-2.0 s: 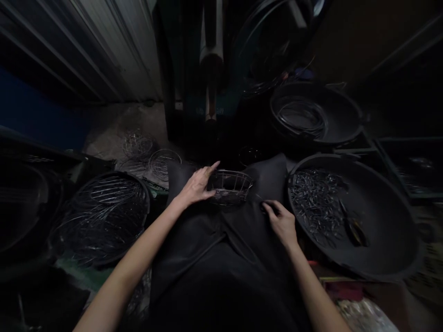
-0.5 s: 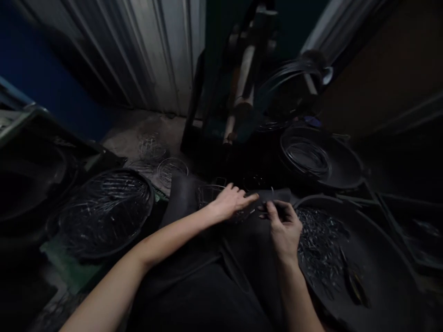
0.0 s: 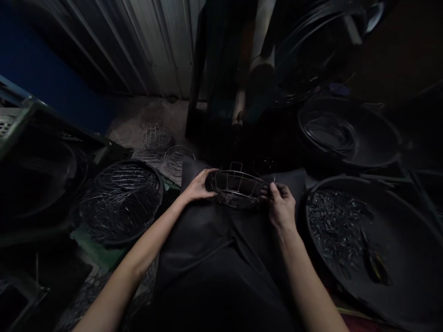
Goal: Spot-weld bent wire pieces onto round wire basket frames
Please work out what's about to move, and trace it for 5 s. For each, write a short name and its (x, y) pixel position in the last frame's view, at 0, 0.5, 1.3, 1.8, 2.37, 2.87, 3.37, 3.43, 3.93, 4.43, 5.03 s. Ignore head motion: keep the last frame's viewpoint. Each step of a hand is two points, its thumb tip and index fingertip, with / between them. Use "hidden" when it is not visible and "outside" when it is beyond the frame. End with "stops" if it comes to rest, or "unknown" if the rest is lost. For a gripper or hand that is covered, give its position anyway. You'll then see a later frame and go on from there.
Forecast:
round wire basket frame: (237, 188) (245, 192) (242, 177) (241, 153) (241, 138) (242, 131) (240, 131) (239, 129) (251, 170) (238, 180) (248, 171)
small bent wire piece: (274, 182) (268, 193) (247, 170) (240, 146) (242, 133) (242, 126) (240, 129) (238, 128) hidden hidden hidden
left hand: (216, 194)/(217, 170) (229, 195)/(244, 173) (228, 182)/(243, 162) (222, 160)/(233, 140) (225, 148)/(232, 128) (226, 142)/(233, 121) (225, 139)/(232, 122) (225, 138)/(232, 120) (242, 173)/(247, 145) (221, 190)/(216, 164) (227, 175)/(237, 152)
right hand: (271, 183)/(273, 187) (267, 198)/(268, 201) (248, 176)/(248, 179) (239, 152)/(239, 155) (240, 141)/(240, 142) (241, 133)/(240, 135) (239, 133)/(238, 135) (239, 133)/(238, 135) (342, 216)/(345, 217) (325, 223)/(330, 228) (293, 184)/(292, 186)

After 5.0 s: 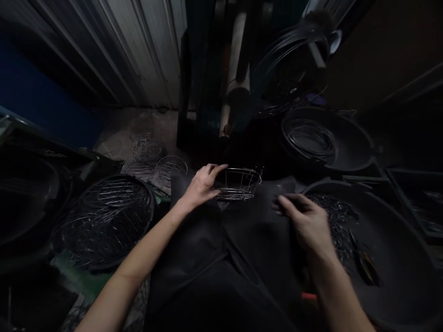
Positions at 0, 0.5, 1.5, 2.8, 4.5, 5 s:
round wire basket frame: (237, 184) (233, 175) (230, 144) hidden hidden (239, 195)
small bent wire piece: (280, 190) (236, 168) (229, 140) hidden hidden hidden
left hand: (217, 187)/(226, 165) (217, 183)/(226, 163) (218, 156)/(218, 135) unknown
right hand: (279, 197)/(280, 198) (235, 171)/(235, 175) (228, 144)/(228, 148) (354, 240)/(357, 231) (331, 247)/(337, 245) (343, 255)/(337, 260)

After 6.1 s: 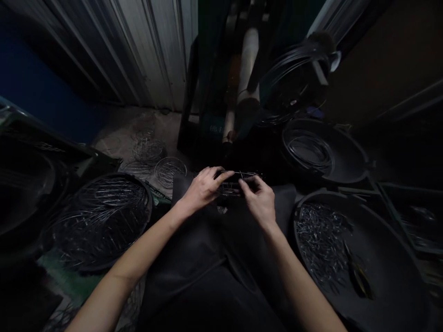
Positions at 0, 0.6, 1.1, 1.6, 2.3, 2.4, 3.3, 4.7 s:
round wire basket frame: (236, 184) (232, 163) (232, 153) (232, 149) (232, 169) (234, 181) (233, 196) (240, 172)
small bent wire piece: (241, 177) (233, 157) (234, 148) (233, 145) hidden hidden hidden hidden
left hand: (215, 188)/(233, 171) (211, 170)/(223, 153) (216, 162)/(224, 144) (212, 157)/(223, 141) (213, 172)/(222, 152) (220, 181)/(229, 162) (214, 198)/(212, 169) (218, 179)/(228, 158)
right hand: (240, 179)/(242, 184) (233, 161)/(233, 165) (233, 153)/(234, 156) (233, 150)/(233, 152) (305, 203)/(305, 201) (336, 229)/(336, 229) unknown

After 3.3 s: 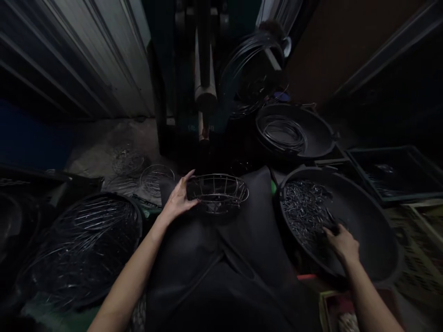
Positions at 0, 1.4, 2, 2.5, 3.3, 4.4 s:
round wire basket frame: (217, 193) (216, 169) (208, 152) (206, 147) (219, 181) (215, 189)
small bent wire piece: hidden (216, 162) (207, 148) (206, 144) hidden hidden
left hand: (199, 199)/(192, 171) (198, 179)/(202, 157) (192, 166)/(193, 144) (193, 161)/(193, 140) (205, 187)/(211, 164) (198, 196)/(199, 170)

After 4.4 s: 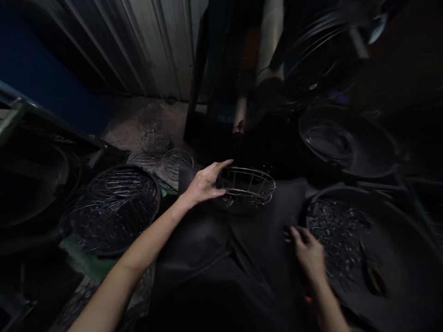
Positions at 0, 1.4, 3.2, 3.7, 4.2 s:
round wire basket frame: (246, 186) (247, 154) hidden hidden hidden
small bent wire piece: (286, 234) (251, 148) hidden hidden hidden
left hand: (225, 189)/(233, 163) (227, 163)/(238, 142) unknown
right hand: (303, 229)/(302, 232) (250, 156)/(248, 155) (318, 243)/(320, 242) (322, 240)/(320, 240) (407, 263)/(400, 265)

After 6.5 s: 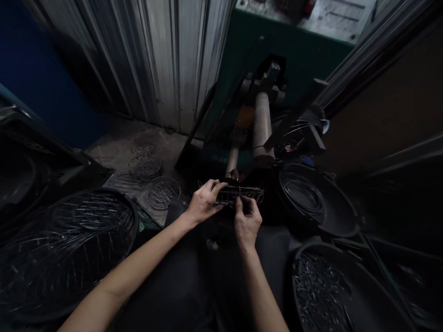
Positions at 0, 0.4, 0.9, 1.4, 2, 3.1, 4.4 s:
round wire basket frame: (238, 196) (238, 190) (235, 187) (232, 240) (228, 246) (238, 230) (236, 197)
small bent wire piece: hidden hidden hidden hidden hidden (278, 259) (238, 192)
left hand: (220, 203)/(226, 184) (222, 197)/(226, 179) (220, 192)/(226, 177) (232, 246)/(247, 226) (208, 247)/(216, 220) (216, 227)/(234, 208) (214, 201)/(225, 183)
right hand: (238, 198)/(237, 199) (238, 193)/(237, 194) (236, 193)/(234, 190) (305, 315)/(304, 311) (314, 321)/(305, 313) (281, 274)/(279, 269) (236, 200)/(235, 200)

